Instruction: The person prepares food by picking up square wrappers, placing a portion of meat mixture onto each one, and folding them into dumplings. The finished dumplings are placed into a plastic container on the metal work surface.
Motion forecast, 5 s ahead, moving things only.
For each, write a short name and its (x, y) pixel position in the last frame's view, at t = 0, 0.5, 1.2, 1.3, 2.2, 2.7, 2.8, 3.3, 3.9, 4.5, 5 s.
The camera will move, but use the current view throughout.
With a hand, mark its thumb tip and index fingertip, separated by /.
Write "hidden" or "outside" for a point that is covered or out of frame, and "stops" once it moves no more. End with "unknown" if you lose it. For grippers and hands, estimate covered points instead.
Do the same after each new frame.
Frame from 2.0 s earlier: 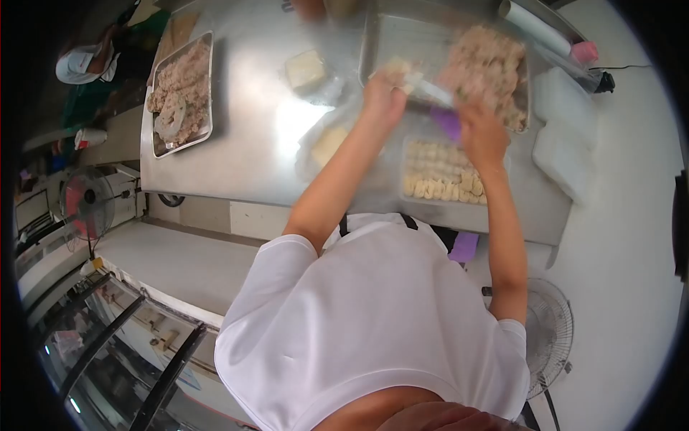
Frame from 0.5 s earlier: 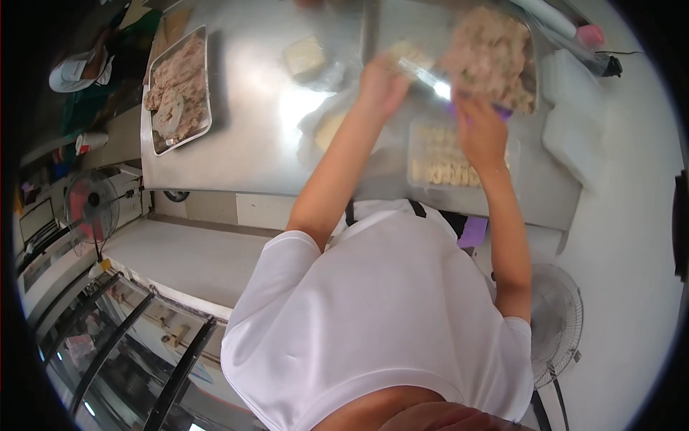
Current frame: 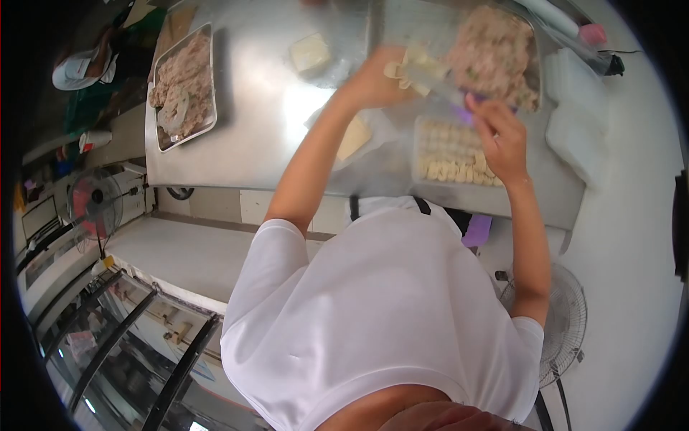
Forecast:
metal spreading knife: (444, 89) (530, 105) (544, 181) (545, 187) (536, 199) (534, 177) (535, 165) (513, 142) (402, 143) (389, 145) (499, 91)
yellow dumpling wrapper: (418, 68) (388, 51) (452, 99) (462, 129) hidden hidden hidden hidden hidden hidden hidden
yellow dumpling wrapper: hidden hidden hidden hidden hidden hidden hidden (347, 126) (342, 130) (303, 122) (342, 119)
left hand: (426, 91)/(431, 63) (386, 32)/(405, 59) (468, 109)/(468, 105) (467, 135)/(469, 131) (469, 168)/(474, 159) (352, 133)/(345, 128) (350, 141)/(342, 135) (354, 138)/(348, 134) (333, 131)/(334, 134) (292, 119)/(296, 114) (334, 107)/(339, 102)
right hand: (476, 116)/(470, 97) (547, 136)/(548, 118) (539, 207)/(545, 196) (538, 214)/(545, 203) (532, 224)/(537, 215) (533, 197)/(539, 188) (534, 188)/(539, 178) (515, 166)/(520, 153) (414, 144)/(406, 136) (414, 154)/(402, 144) (524, 97)/(521, 96)

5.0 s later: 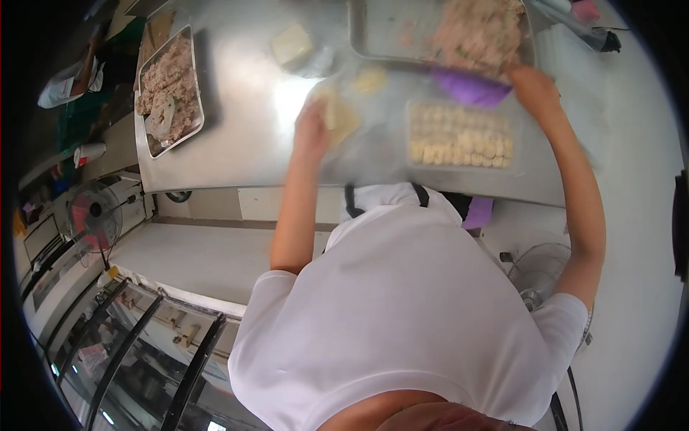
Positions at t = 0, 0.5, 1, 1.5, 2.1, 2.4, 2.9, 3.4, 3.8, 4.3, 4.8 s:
metal spreading knife: (493, 69) (473, 62) (421, 70) (443, 71) (432, 65) (433, 66) (432, 71) (493, 56) (479, 88) (540, 158) (538, 160)
yellow dumpling wrapper: (329, 108) (347, 102) (384, 59) (390, 54) (387, 49) (373, 46) (381, 56) (384, 60) (376, 67) (450, 125) hidden
left hand: (320, 97)/(325, 91) (339, 104)/(338, 90) (366, 52)/(386, 45) (371, 45)/(392, 36) (370, 38)/(390, 34) (357, 33)/(374, 27) (395, 86)/(390, 52) (390, 53)/(397, 61) (334, 39)/(361, 71) (460, 129)/(453, 132) (461, 148)/(460, 134)
right hand: (520, 74)/(516, 73) (493, 58)/(488, 56) (444, 97)/(434, 87) (469, 98)/(461, 81) (450, 91)/(445, 76) (467, 90)/(461, 74) (476, 96)/(470, 77) (524, 85)/(517, 66) (485, 113)/(491, 100) (531, 180)/(539, 172) (531, 184)/(538, 175)

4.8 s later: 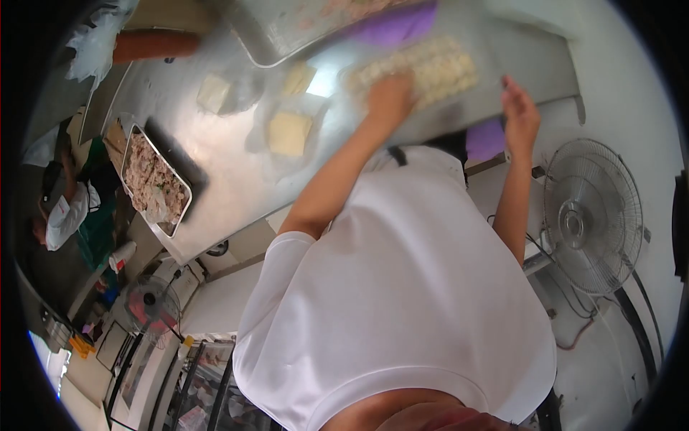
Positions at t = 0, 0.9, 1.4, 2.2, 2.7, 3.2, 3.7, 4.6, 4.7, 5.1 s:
metal spreading knife: (497, 60) (464, 41) (394, 41) (319, 6) (327, 13) (339, 8) (330, 13) (294, 33) (288, 35) (312, 28)
yellow dumpling wrapper: hidden (286, 125) (285, 128) (253, 131) (257, 133) (266, 113) (255, 155) (258, 117) (262, 95) (278, 50)
left hand: (414, 90)/(405, 77) (298, 130)/(287, 136) (273, 132)/(275, 136) (244, 129)/(247, 125) (253, 133)/(254, 121) (249, 116)/(254, 103) (244, 153)/(246, 142) (247, 116)/(252, 107) (245, 98)/(250, 87) (253, 56)/(260, 42)
right hand: (504, 90)/(507, 75) (480, 68)/(480, 53) (420, 58)/(411, 41) outside (344, 4)/(330, 6) outside outside (318, 23)/(308, 29) (322, 28)/(309, 34) (360, 30)/(338, 19)

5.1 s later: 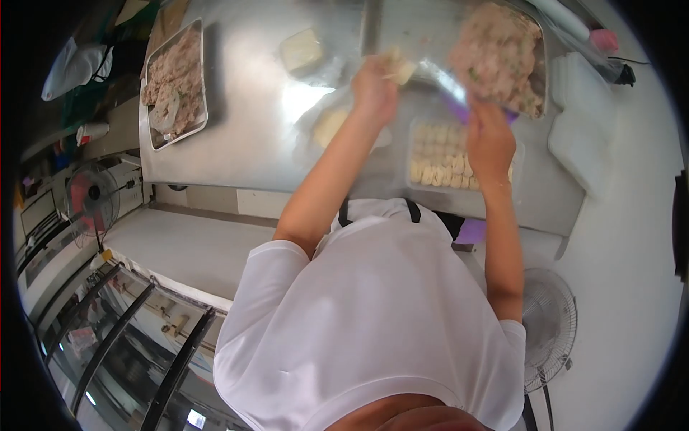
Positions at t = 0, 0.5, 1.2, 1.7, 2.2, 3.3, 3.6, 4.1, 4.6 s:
metal spreading knife: (445, 81) (456, 80) (437, 78) (434, 88) (449, 90) (511, 158) (539, 198) (531, 206) (532, 197)
yellow dumpling wrapper: (396, 68) (397, 65) (407, 63) (401, 62) (416, 76) (405, 82) (487, 154) hidden hidden
left hand: (374, 55)/(388, 48) (373, 54)/(395, 42) (387, 46)/(404, 46) (376, 44)/(399, 43) (417, 100)/(426, 53) (363, 43)/(387, 84) (497, 144)/(487, 164) (456, 163)/(454, 146) (449, 171)/(449, 159)
right hand: (475, 113)/(469, 93) (466, 109)/(456, 89) (471, 103)/(465, 86) (463, 111)/(457, 95) (482, 124)/(478, 102) (518, 190)/(520, 173) (535, 220)/(540, 210) (527, 228)/(532, 217) (528, 220)/(532, 209)

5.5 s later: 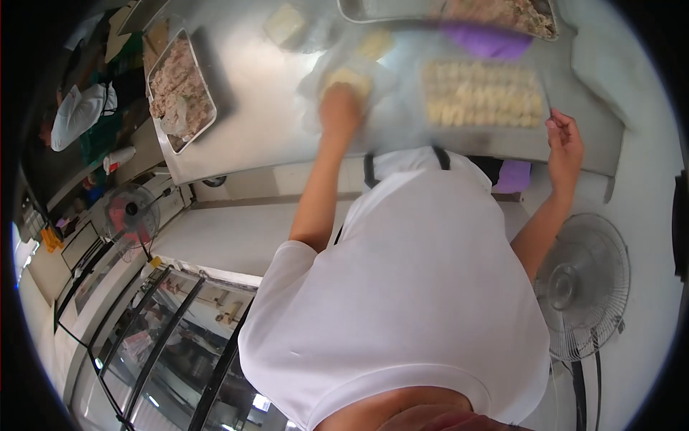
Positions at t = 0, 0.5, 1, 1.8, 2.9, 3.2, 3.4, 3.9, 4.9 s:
metal spreading knife: (546, 97) (487, 81) hidden hidden (468, 2) (438, 12) (432, 2) stops
yellow dumpling wrapper: (348, 84) (340, 85) (337, 85) (298, 93) (357, 54) (395, 8) outside outside (402, 2)
left hand: (358, 93)/(350, 94) (339, 86)/(338, 88) (334, 87)/(336, 89) (276, 94)/(284, 86) (332, 47)/(343, 43) outside outside outside outside
right hand: (552, 118)/(551, 106) (502, 90)/(500, 78) (341, 81)/(344, 70) (358, 85)/(362, 74) (490, 2)/outside (462, 17)/(451, 4) (469, 23)/(455, 8) (462, 21)/(447, 1) (468, 22)/(454, 4)

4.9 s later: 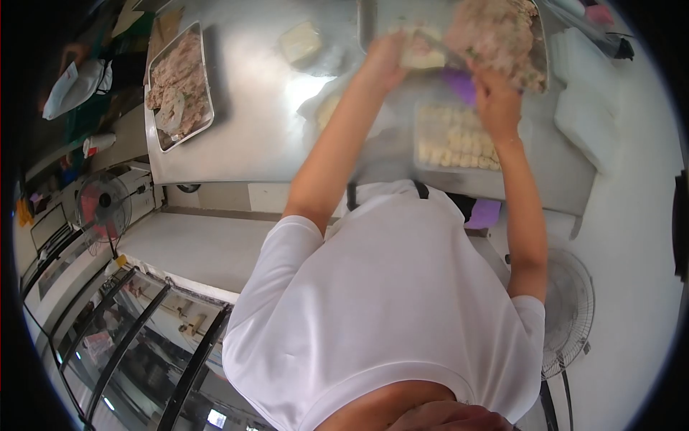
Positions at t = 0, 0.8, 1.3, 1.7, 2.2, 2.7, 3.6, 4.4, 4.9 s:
metal spreading knife: (448, 53) (486, 47) (467, 46) (492, 60) (462, 43) (457, 64) (445, 53) (471, 57) (457, 60)
yellow dumpling wrapper: (420, 47) (421, 45) (430, 46) (418, 44) (424, 45) (423, 43) (418, 34) (410, 35) (419, 40)
left hand: (403, 29)/(419, 27) (418, 30)/(424, 28) (427, 37)/(434, 35) (401, 27)/(418, 27) (409, 29)/(423, 29) (406, 30)/(423, 27) (400, 17)/(419, 12) (390, 25)/(408, 14) (399, 28)/(420, 21)
right hand: (475, 77)/(468, 59) (509, 72)/(503, 53) (492, 70)/(478, 51) (505, 80)/(502, 72) (487, 64)/(477, 51) (478, 79)/(474, 64) (465, 70)/(463, 56) (481, 68)/(479, 56) (475, 79)/(475, 67)

